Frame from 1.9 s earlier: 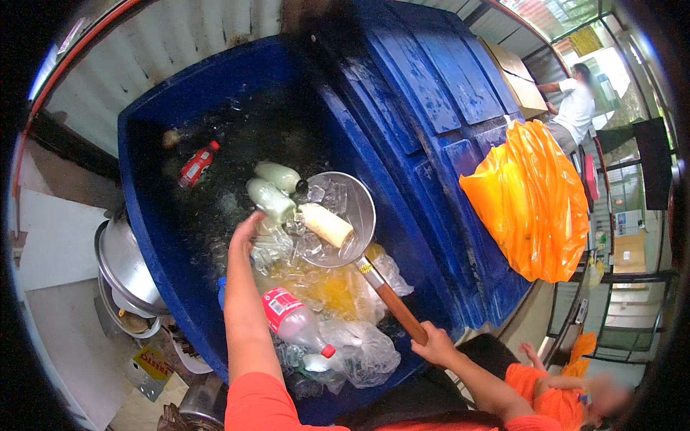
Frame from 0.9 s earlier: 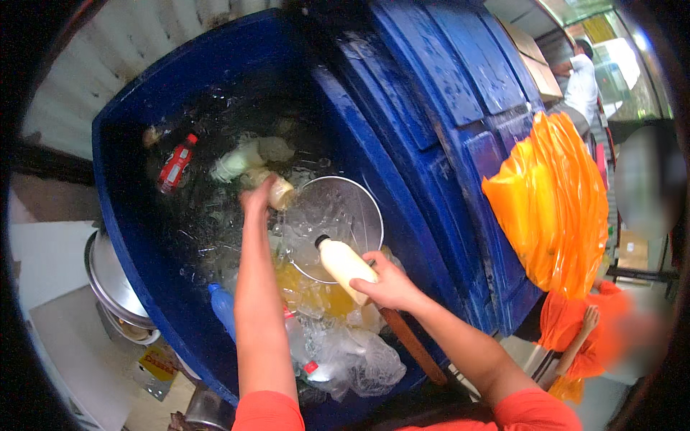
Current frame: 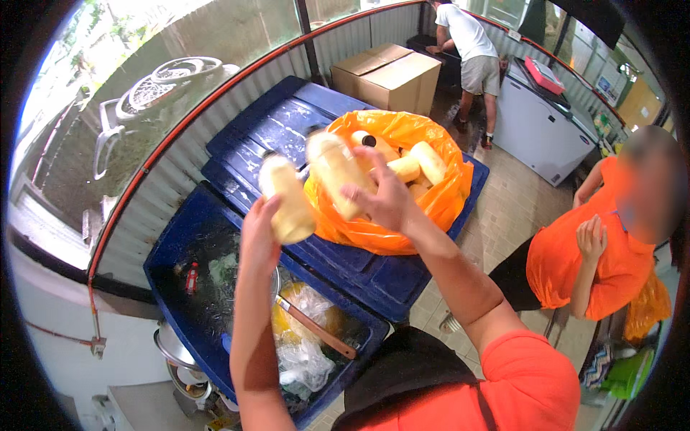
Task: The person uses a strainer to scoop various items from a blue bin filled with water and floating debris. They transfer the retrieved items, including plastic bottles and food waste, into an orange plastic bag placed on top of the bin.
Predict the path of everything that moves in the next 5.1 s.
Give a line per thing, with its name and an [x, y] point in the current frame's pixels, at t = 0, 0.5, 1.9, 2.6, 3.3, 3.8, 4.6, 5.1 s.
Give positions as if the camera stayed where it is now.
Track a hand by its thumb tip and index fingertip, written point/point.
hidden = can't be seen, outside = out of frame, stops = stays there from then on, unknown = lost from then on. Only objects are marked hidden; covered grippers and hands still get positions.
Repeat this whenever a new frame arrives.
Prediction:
metal strainer with wooden handle: [282, 304] [282, 304] [282, 304] [282, 304] [281, 294] [265, 320] [225, 258] [216, 307]
orange plastic bag: [390, 183] [390, 183] [386, 180] [377, 179] stops
pale yellow bottle with black cap: [339, 172] [403, 184] [403, 184] [403, 184] [403, 184] hidden hidden hidden
pale yellow bottle with black cap: [284, 198] [366, 182] [366, 182] [366, 182] hidden hidden hidden hidden
left hand: [276, 201]/[279, 192] [363, 189]/[329, 171] [326, 189]/[306, 192] [310, 333]/[298, 334] [267, 403]/[260, 403] [226, 367]/[209, 374] [225, 367]/[214, 375] [223, 366]/[217, 374]
right hand: [347, 193]/[361, 157] [423, 141]/[438, 121] [444, 132]/[451, 129] [441, 130]/[443, 118] [337, 340]/[343, 322] [357, 349]/[340, 324] [300, 289]/[284, 265] [265, 297]/[246, 292]

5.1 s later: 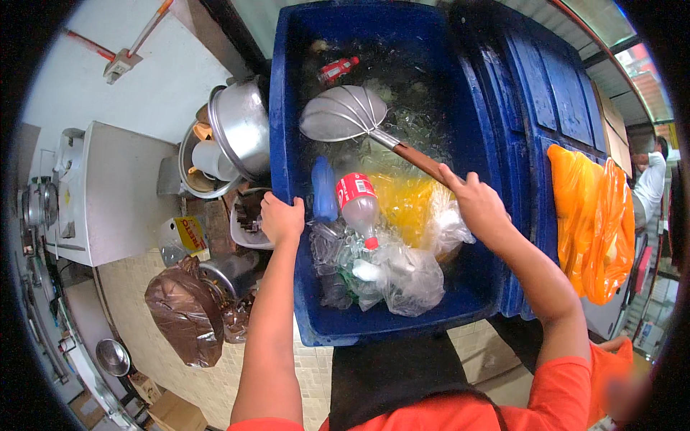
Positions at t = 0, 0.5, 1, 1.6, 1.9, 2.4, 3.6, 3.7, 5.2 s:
metal strainer with wooden handle: [379, 136] [395, 210] [430, 151] [374, 174] [365, 148] [382, 136] [387, 139] [386, 140] [388, 169]
large clear Coca-Cola bottle: [358, 205] [369, 217] [386, 218] stops
left hand: [295, 198]/[273, 199] [297, 196]/[275, 197] [297, 195]/[275, 195] [299, 198]/[277, 198] [299, 197]/[278, 198] [297, 198]/[273, 198] [295, 202]/[271, 200] [294, 201]/[269, 199] [321, 146]/[331, 125]
right hand: [464, 194]/[447, 166] [488, 271]/[472, 241] [503, 292]/[507, 239] [434, 237]/[417, 199] [430, 196]/[397, 162] [413, 142]/[416, 141] [406, 138]/[408, 135] [406, 138]/[405, 135] [436, 218]/[440, 207]

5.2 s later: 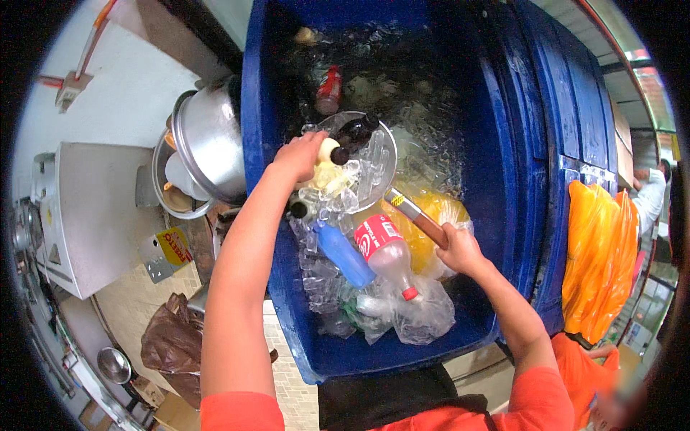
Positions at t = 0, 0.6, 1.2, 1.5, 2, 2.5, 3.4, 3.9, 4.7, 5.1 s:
metal strainer with wooden handle: [390, 196] [390, 231] [379, 238] [382, 188] [404, 259] [422, 242] [442, 260] [457, 270] [487, 312] [499, 243]
pale yellow bottle with black cap: [328, 151] [349, 150] [623, 282] [605, 296] [605, 296] [605, 296] [605, 296] hidden hidden hidden
pale yellow bottle with black cap: [329, 179] [305, 191] [354, 231] [333, 225] [324, 222] [540, 258] [616, 246] stops
dark brown bottle: [357, 133] [363, 150] [361, 166] [360, 174] [358, 189] hidden hidden [420, 145] stops
left hand: [310, 165]/[322, 137] [369, 166]/[358, 142] [625, 298]/[634, 259] [625, 253]/[637, 235] [301, 238]/[307, 208] [518, 321]/[539, 277] [598, 260]/[589, 241] [409, 322]/[401, 311] [297, 251]/[257, 237] [292, 252]/[252, 238]
right hand: [441, 248]/[446, 235] [418, 286]/[421, 271] [404, 280]/[401, 270] [406, 282]/[402, 265] [440, 303]/[444, 288] [433, 292]/[432, 279] [447, 310]/[445, 296] [466, 321]/[460, 311] [495, 376]/[507, 353] [506, 317]/[518, 292]

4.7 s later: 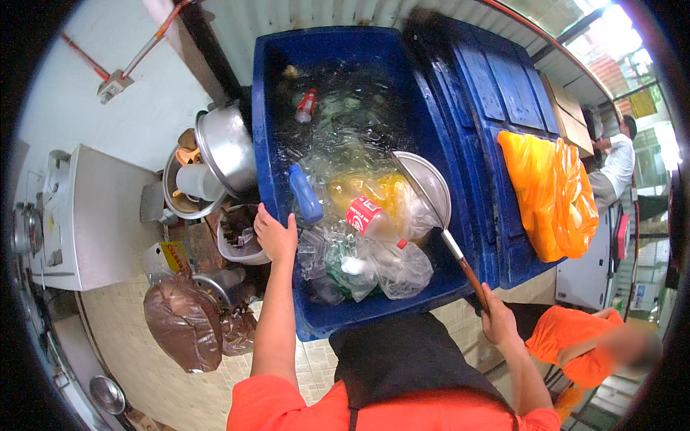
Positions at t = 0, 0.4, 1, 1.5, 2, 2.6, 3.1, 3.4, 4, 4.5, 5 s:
metal strainer with wooden handle: [448, 237] [441, 184] [411, 165] [397, 198] [415, 228] [414, 177] [421, 221] stops
dark brown bottle: [378, 141] [378, 141] [378, 141] [366, 150] [352, 166] [568, 189] stops
left hand: [290, 216]/[260, 204] [286, 218]/[256, 205] [286, 218]/[253, 204] [324, 206]/[310, 181] [385, 178]/[369, 146] [576, 206]/[586, 189] [568, 177]/[564, 148] [562, 167]/[540, 142] [547, 115]/[545, 116] [542, 95]/[542, 99] [545, 237]/[554, 228]
right hand: [485, 313]/[486, 282] [475, 254]/[476, 224] [449, 215]/[442, 188] [434, 269]/[429, 246] [457, 301]/[458, 275] [444, 278]/[444, 252] [451, 281]/[451, 264] [595, 204]/[596, 206] [594, 216]/[594, 212] [604, 223]/[605, 219] [596, 227]/[598, 224]

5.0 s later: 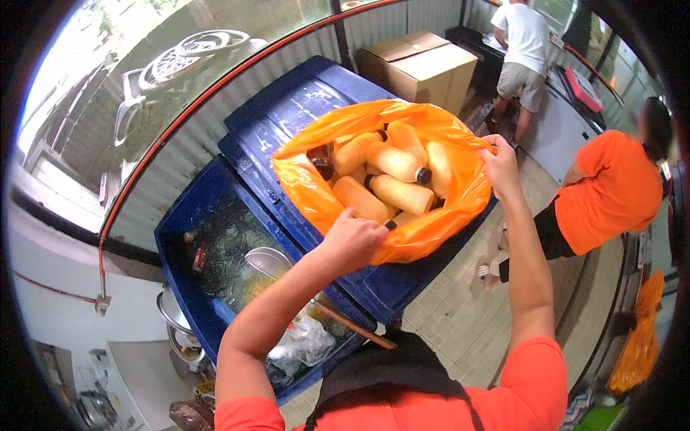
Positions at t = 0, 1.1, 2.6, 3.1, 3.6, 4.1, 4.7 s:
metal strainer with wooden handle: [307, 296] [308, 288] [259, 245] [265, 243] [272, 254] [289, 297] [310, 319]
pair of dark brown bottles: hidden hidden hidden hidden [238, 249] [244, 283] [269, 310]
left hand: [369, 252]/[380, 231] [292, 330]/[279, 324] [219, 334]/[196, 332] [218, 336]/[195, 333] [216, 335]/[195, 333] [232, 305]/[216, 294] [265, 323]/[265, 309]
right hand: [479, 151]/[478, 146] [348, 328]/[338, 302] [283, 259]/[280, 252] [282, 248]/[280, 241] [291, 278]/[293, 269] [320, 326]/[321, 314] [353, 346]/[353, 332]

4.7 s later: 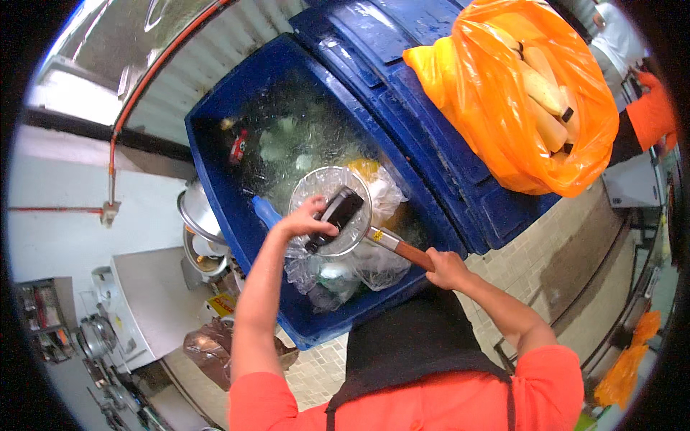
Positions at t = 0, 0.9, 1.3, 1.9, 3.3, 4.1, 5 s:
metal strainer with wooden handle: [375, 234] [396, 246] [393, 247] [393, 244] [376, 248] [280, 114] [296, 127]
pair of dark brown bottles: [335, 217] [359, 229] [346, 215] [535, 58] [545, 100] hidden hidden
left hand: [331, 233]/[328, 214] [355, 246]/[354, 230] [329, 234]/[346, 200] [548, 53]/[538, 59] [303, 252]/[296, 248] [259, 244]/[229, 241] [262, 246]/[229, 244]
right hand: [428, 273]/[432, 257] [446, 285]/[450, 269] [441, 285]/[446, 268] [431, 276]/[424, 261] [411, 292]/[417, 281] [323, 143]/[327, 131] [322, 132]/[322, 128]

